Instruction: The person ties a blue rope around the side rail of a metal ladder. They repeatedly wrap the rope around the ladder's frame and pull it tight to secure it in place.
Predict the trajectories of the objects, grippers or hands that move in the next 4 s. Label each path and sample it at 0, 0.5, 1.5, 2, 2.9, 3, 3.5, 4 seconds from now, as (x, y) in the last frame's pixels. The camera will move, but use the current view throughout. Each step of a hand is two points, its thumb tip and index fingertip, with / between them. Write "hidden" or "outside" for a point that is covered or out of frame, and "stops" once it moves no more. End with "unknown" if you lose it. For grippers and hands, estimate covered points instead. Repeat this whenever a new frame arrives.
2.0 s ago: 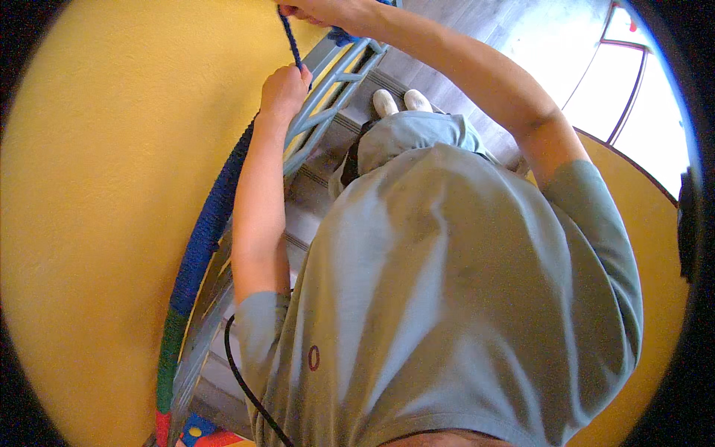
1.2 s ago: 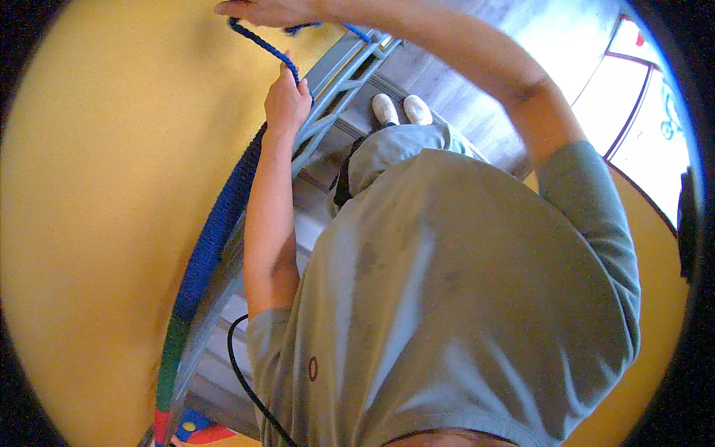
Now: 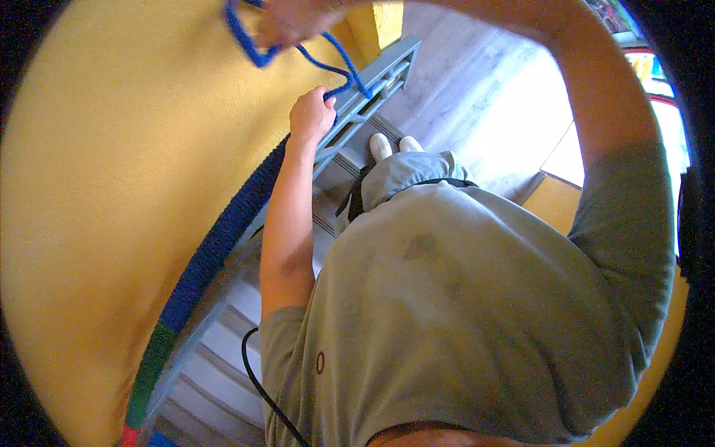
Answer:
blue rope: (313, 61) (324, 95) (337, 121) (334, 120) (357, 126) (357, 124) (368, 117) (363, 92)
left hand: (334, 99)/(327, 95) (327, 97)/(308, 69) (326, 104)/(327, 113) (326, 99)/(332, 118) (339, 116)/(322, 104) (338, 117)/(322, 104) (348, 123)/(335, 103) (345, 112)/(333, 98)
right hand: (281, 51)/(295, 26) (344, 70)/(343, 64) (340, 113)/(338, 104) (349, 92)/(344, 87) (348, 137)/(356, 154) (350, 135)/(358, 153) (361, 127)/(372, 143) (365, 108)/(381, 116)

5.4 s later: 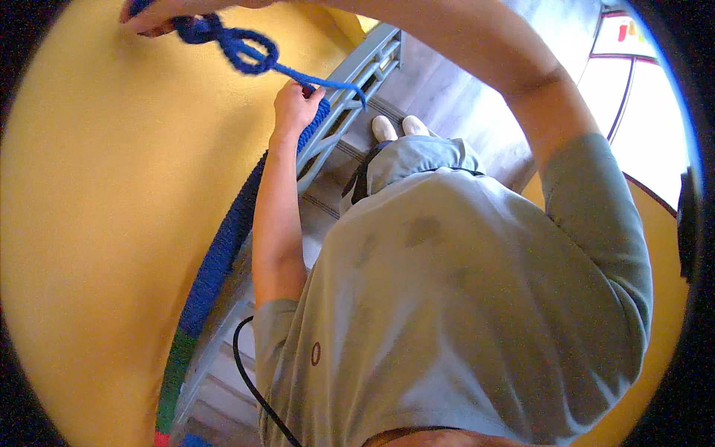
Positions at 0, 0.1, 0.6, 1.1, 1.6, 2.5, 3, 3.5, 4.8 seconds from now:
blue rope: (240, 48) (276, 49) (328, 113) (334, 110) (339, 128) (363, 129) (361, 129) (413, 144) (402, 130)
left hand: (323, 91)/(312, 94) (324, 90)/(311, 93) (323, 91)/(308, 64) (321, 95)/(324, 104) (321, 93)/(324, 107) (321, 80)/(317, 78) (310, 79)/(301, 85) (396, 129)/(397, 117) (422, 137)/(422, 159)
right hand: (167, 39)/(185, 41) (209, 31)/(217, 33) (316, 83)/(301, 81) (360, 85)/(359, 81) (327, 98)/(317, 112) (407, 120)/(409, 128) (398, 133)/(399, 138) (428, 147)/(433, 172) (447, 99)/(432, 101)

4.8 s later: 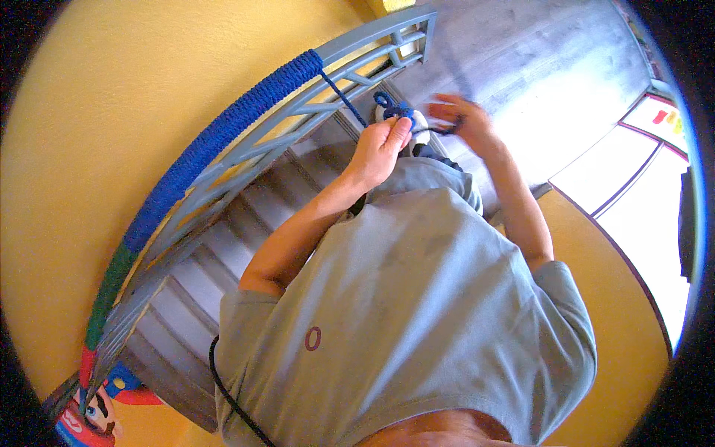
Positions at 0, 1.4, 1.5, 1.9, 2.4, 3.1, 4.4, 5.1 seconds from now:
blue rope: (393, 111) (359, 86) (366, 81) (354, 70) (321, 13) (329, 55) (351, 52) (363, 63)
left hand: (409, 120)/(403, 142) (337, 53)/(310, 54) (335, 55)/(312, 53) (340, 55)/(326, 62) (331, 46)/(317, 50) (340, 42)/(340, 26) (348, 35)/(345, 57) (356, 24)/(328, 36)
right hand: (451, 97)/(436, 95) (349, 79)/(350, 96) (353, 78)/(354, 94) (343, 70)/(351, 87) (305, 6)/(317, 21) (336, 34)/(339, 36) (356, 33)/(347, 31) (345, 66)/(350, 82)

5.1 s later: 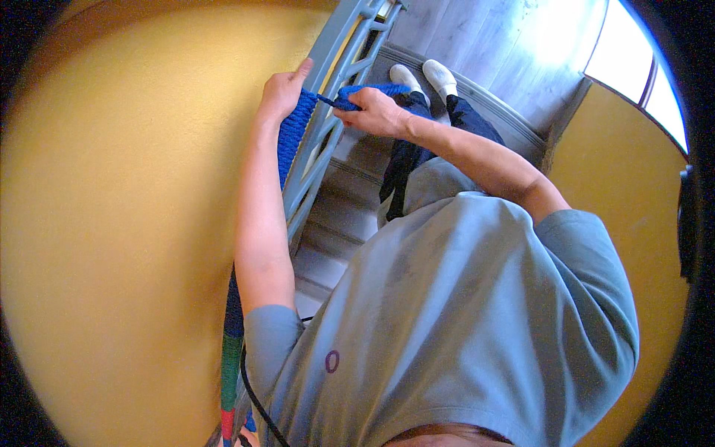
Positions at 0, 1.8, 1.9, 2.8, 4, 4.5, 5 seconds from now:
blue rope: (349, 96) (333, 99) (331, 100) (352, 88) (345, 49) (377, 95) (365, 117)
left hand: (314, 64)/(300, 87) (308, 101)/(290, 92) (307, 102)/(290, 93) (339, 97)/(316, 91) (356, 98)/(345, 95) (345, 95)/(346, 99) (337, 93)/(334, 103)
right hand: (335, 115)/(350, 122) (330, 115)/(337, 125) (329, 115)/(335, 126) (352, 103)/(367, 109) (361, 67)/(361, 66) (371, 114)/(384, 120) (374, 128)/(378, 138)

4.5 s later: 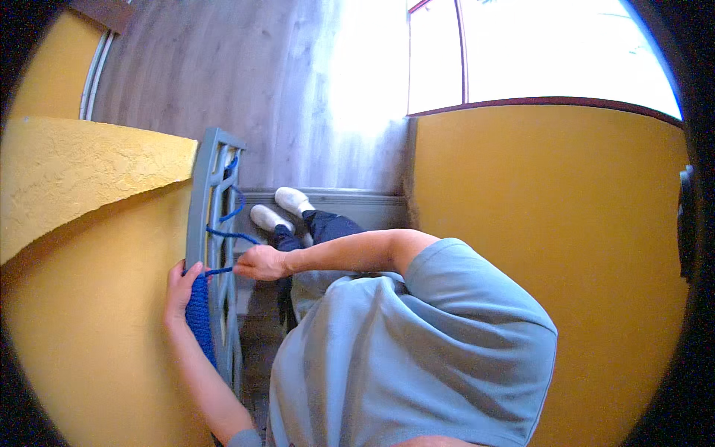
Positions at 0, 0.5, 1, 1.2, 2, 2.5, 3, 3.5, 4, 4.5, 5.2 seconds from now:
blue rope: (229, 251) (226, 278) (224, 253) (223, 257) (171, 260) (170, 250) (168, 222) (156, 215) (196, 269) (192, 270) (207, 265)
left hand: (200, 264)/(202, 265) (193, 262)/(195, 272) (204, 253)/(191, 248) (208, 245)/(190, 242) (189, 246)/(191, 258) (185, 248)/(185, 254) (176, 245)/(178, 251) (189, 255)/(204, 263) (188, 252)/(205, 263) (188, 257)/(204, 273) (200, 255)/(187, 249)
right hand: (231, 273)/(246, 273) (238, 288)/(246, 296) (232, 253)/(239, 264) (236, 265)/(243, 274) (90, 241)/(92, 232) (135, 281)/(151, 252) (200, 33)/(209, 25) (185, 233)/(184, 228) (208, 252)/(208, 251) (202, 258)/(210, 259) (213, 274)/(222, 274)

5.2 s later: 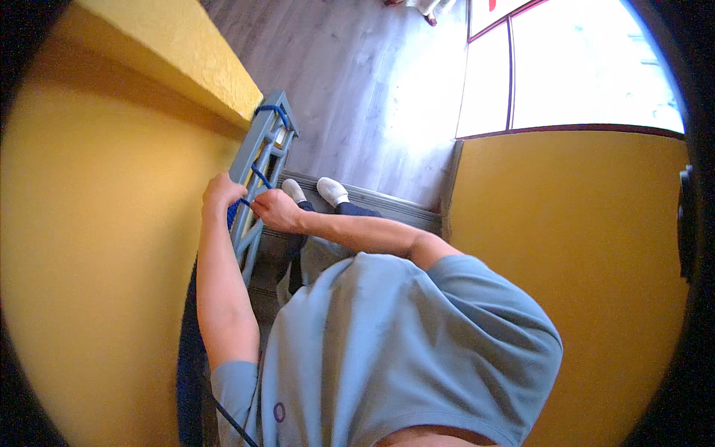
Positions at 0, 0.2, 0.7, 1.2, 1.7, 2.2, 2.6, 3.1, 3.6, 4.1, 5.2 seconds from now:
blue rope: (248, 201) (254, 202) (265, 161) (272, 166) (272, 174) (251, 157) (266, 141) (279, 124) (306, 81) (254, 138) (231, 181)
left hand: (244, 191)/(232, 184) (242, 192)/(234, 186) (255, 186)/(244, 183) (253, 207)/(228, 183) (256, 200)/(226, 177) (244, 191)/(225, 177) (240, 185)/(231, 188) (241, 176)/(236, 185) (240, 166)/(236, 176) (235, 171)/(238, 185) (235, 185)/(229, 172)
right hand: (252, 206)/(261, 212) (257, 213)/(264, 217) (274, 121)/(275, 141) (283, 173)/(288, 196) (289, 136)/(291, 159) (249, 114)/(251, 136) (280, 109)/(291, 121) (318, 78)/(319, 72) outside (235, 98)/(223, 92) (231, 176)/(234, 163)

